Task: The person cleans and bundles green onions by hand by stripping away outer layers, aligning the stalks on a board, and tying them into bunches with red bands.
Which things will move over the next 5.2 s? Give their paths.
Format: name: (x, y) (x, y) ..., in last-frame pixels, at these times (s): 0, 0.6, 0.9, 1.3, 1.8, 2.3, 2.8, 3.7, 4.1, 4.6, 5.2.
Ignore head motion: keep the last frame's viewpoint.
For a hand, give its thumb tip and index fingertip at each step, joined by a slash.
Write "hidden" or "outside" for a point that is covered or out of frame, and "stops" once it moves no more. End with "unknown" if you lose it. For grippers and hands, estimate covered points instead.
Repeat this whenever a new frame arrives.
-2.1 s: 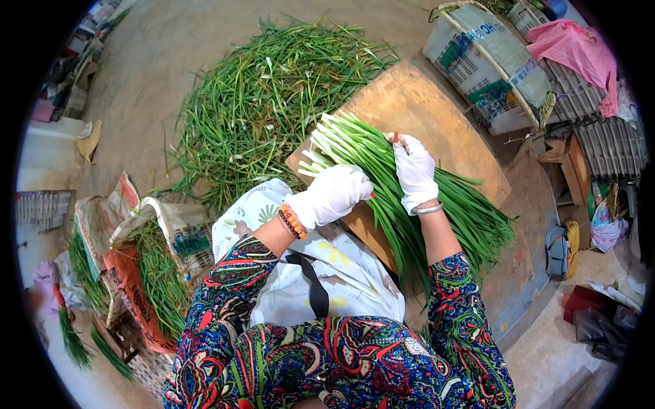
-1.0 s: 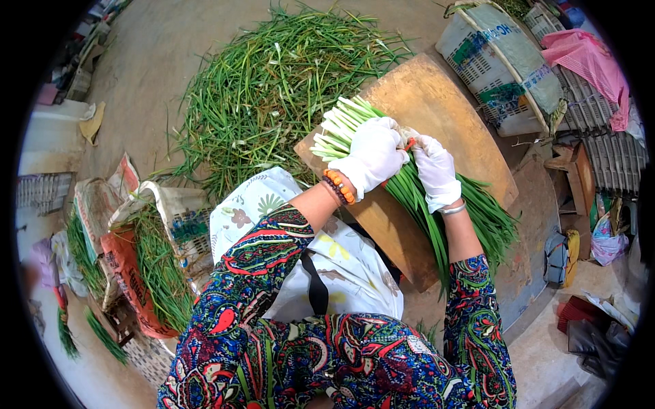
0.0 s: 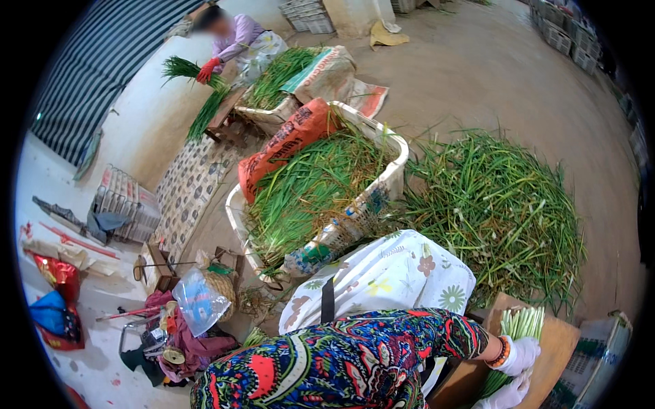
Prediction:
bundle of cleaned green onions: (512, 353) (516, 349) (518, 349) (516, 354) (517, 350) (514, 367) (512, 376) (512, 348) (516, 347) (497, 350) (503, 335)
left hand: (520, 371)/(523, 361) (515, 376)/(523, 366) (515, 376)/(521, 370) (513, 378)/(523, 369) (511, 381)/(511, 379) (547, 312)/(557, 308) (504, 317)/(503, 317) (355, 269)/(358, 261) (354, 275)/(354, 266) (535, 384)/(554, 361) outside/(486, 392)
right hand: (526, 370)/(529, 369) (528, 366)/(532, 363) (529, 371)/(529, 368) (475, 387)/(475, 383) (511, 380)/(506, 372) (514, 369)/(507, 373) (510, 373)/(507, 378) (510, 370)/(505, 380) (513, 373)/(507, 381) (503, 375)/(496, 365) (485, 376)/(478, 371)

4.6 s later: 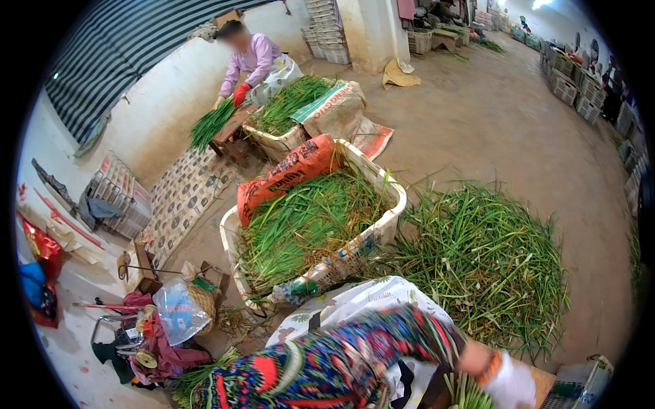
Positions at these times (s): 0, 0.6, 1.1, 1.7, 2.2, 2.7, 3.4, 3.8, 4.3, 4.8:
bundle of cleaned green onions: (469, 397) (476, 383) outside outside outside outside outside outside outside outside
red tying band: hidden hidden hidden hidden outside hidden hidden (487, 406) (482, 406) (478, 406)
left hand: outside outside outside outside (484, 380)/(498, 368) (455, 402)/(505, 389) outside/(518, 391) (478, 408)/(515, 388) (482, 408)/(517, 397) outside/(513, 400)
right hand: outside outside (479, 406)/(470, 404) outside outside outside outside outside outside outside

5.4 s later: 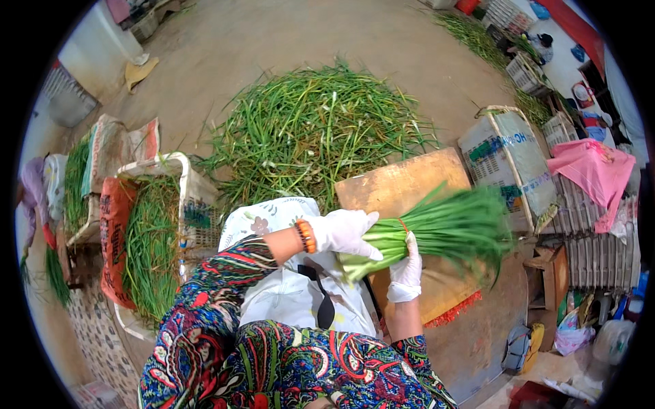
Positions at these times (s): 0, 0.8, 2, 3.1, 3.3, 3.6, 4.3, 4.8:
bundle of cleaned green onions: (425, 227) (211, 173) (110, 286) (274, 374) (327, 385) outside outside outside
red tying band: (404, 226) (203, 214) (146, 344) hidden hidden hidden hidden hidden
left hand: (380, 256)/(375, 217) (157, 215)/(177, 193) (107, 353)/(98, 339) outside outside outside (137, 402)/(124, 392) (121, 363)/(100, 338)
right hand: (414, 236)/(407, 227) (257, 235)/(261, 238) (138, 340)/(117, 312) (168, 332)/(170, 331) (166, 329)/(171, 325) (175, 304)/(181, 299) (198, 258)/(200, 254) (284, 208)/(285, 203)

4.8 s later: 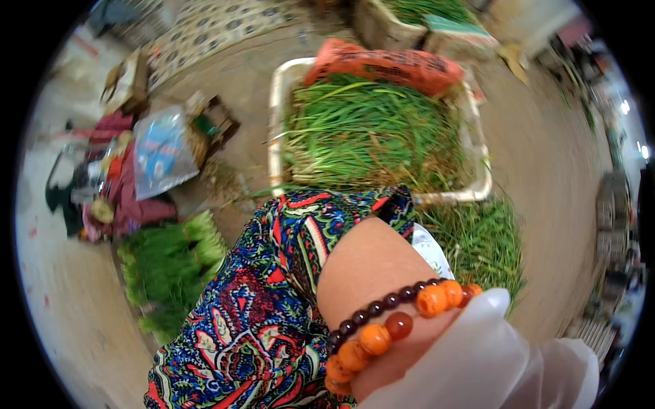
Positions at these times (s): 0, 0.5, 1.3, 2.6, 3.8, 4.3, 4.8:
left hand: (436, 368)/(483, 305) outside/(547, 373) (522, 345)/(527, 327) outside outside outside outside
right hand: (456, 328)/(455, 319) outside outside (283, 350)/(279, 348) (291, 396)/(289, 396) (282, 338)/(283, 332) (295, 403)/(295, 403)

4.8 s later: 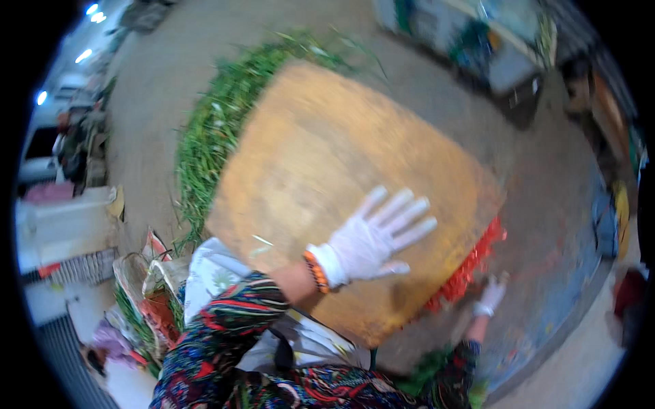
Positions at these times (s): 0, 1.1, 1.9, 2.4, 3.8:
handful of untrimmed green onions: hidden hidden (190, 380) (223, 351) (203, 350)
left hand: (408, 270)/(435, 224) (162, 290)/(156, 277) (163, 356)/(160, 338) (250, 361)/(227, 363) (223, 371)/(223, 368)
right hand: (495, 276)/(502, 270) (374, 201)/(342, 195) (220, 371)/(223, 361) (215, 317)/(220, 318) (215, 350)/(222, 349)

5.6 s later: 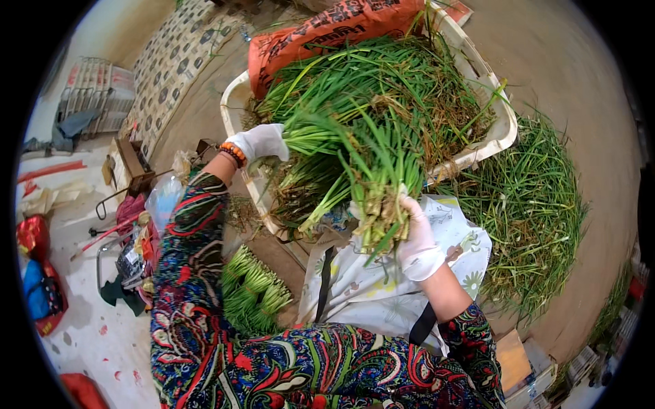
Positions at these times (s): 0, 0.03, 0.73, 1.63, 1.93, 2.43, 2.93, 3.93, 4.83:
handful of untrimmed green onions: (385, 174) (388, 173) (374, 187) (368, 174) (364, 165) (391, 69) (452, 99) (460, 114) (460, 114)
handful of untrimmed green onions: (325, 125) (325, 128) (317, 168) (322, 155) (309, 162) (261, 68) (411, 135) (404, 124) (437, 159)
left hand: (285, 156)/(285, 142) (286, 157)/(287, 143) (317, 192)/(307, 185) (325, 180)/(340, 185) (313, 175)/(340, 190) (294, 138)/(335, 105) (457, 167)/(468, 169) (364, 173)/(361, 179) (427, 264)/(417, 252)
right hand: (400, 195)/(376, 185) (405, 194)/(380, 183) (365, 218)/(354, 206) (348, 201)/(338, 195) (344, 199)/(325, 195) (411, 173)/(365, 154) (483, 147)/(478, 141) (438, 184)/(430, 178) (413, 221)/(408, 221)

